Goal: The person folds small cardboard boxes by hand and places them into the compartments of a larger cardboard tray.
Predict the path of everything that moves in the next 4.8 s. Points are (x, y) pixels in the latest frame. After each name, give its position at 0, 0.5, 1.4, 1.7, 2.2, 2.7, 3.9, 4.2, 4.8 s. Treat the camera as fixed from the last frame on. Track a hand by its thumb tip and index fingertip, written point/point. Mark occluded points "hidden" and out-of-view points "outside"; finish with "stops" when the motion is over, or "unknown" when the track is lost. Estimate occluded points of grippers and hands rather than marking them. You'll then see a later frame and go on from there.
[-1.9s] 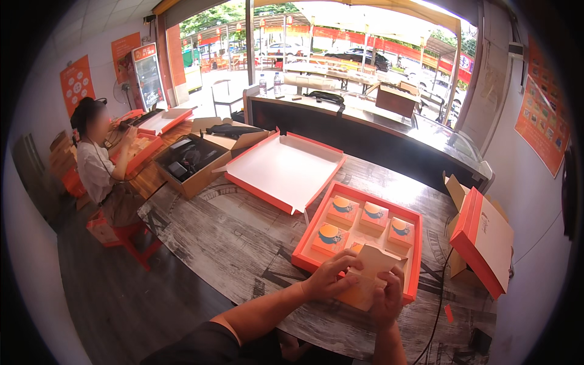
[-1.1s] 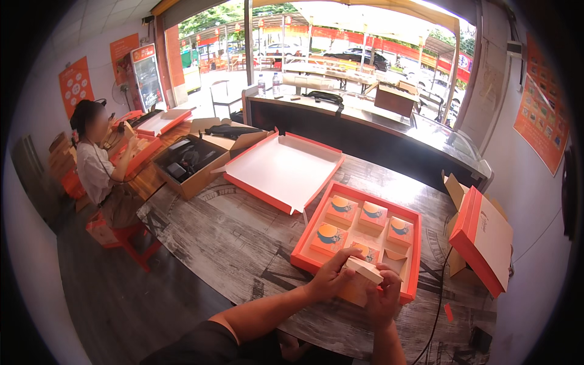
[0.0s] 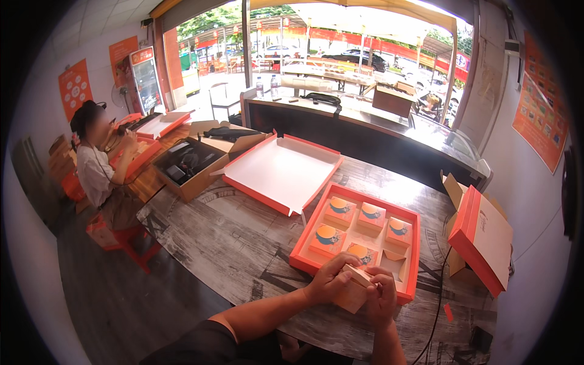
small orange cardboard box with moon print: (354, 289) (353, 291) (352, 288) (349, 283) (350, 285) (367, 277) stops
left hand: (349, 275)/(357, 265) (347, 278)/(357, 271) (348, 266)/(352, 266) (344, 256)/(349, 258) (348, 261)/(356, 264) (350, 301)/(361, 246) (356, 299)/(365, 253) (356, 296)/(364, 251) unknown
right hand: (368, 285)/(372, 283) (369, 285)/(372, 283) (349, 297)/(368, 272) (333, 310)/(373, 263) (335, 308)/(376, 264) (360, 305)/(388, 256) (363, 304)/(391, 257) (364, 300)/(394, 254) (365, 299)/(395, 254)

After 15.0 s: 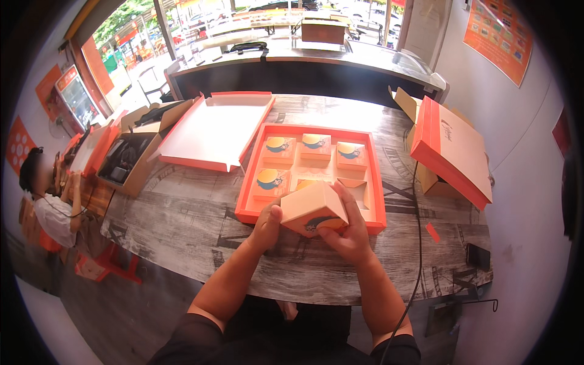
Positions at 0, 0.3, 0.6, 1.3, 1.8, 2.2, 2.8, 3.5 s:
small orange cardboard box with moon print: (314, 209) (320, 200) (319, 200) (329, 197) (337, 197) (326, 203) (298, 184) (353, 186)
left hand: (274, 206)/(298, 195) (288, 210)/(283, 177) (319, 235)/(298, 184) (311, 224)/(306, 190) (313, 231)/(307, 199) (312, 235)/(303, 202) (293, 212)/(277, 190) (343, 198)/(346, 172)
right hand: (320, 229)/(337, 183) (323, 218)/(339, 183) (318, 220)/(338, 186) (345, 216)/(361, 178) (362, 202)/(339, 190) (360, 196)/(329, 200) (328, 214)/(315, 216) (302, 237)/(302, 218)

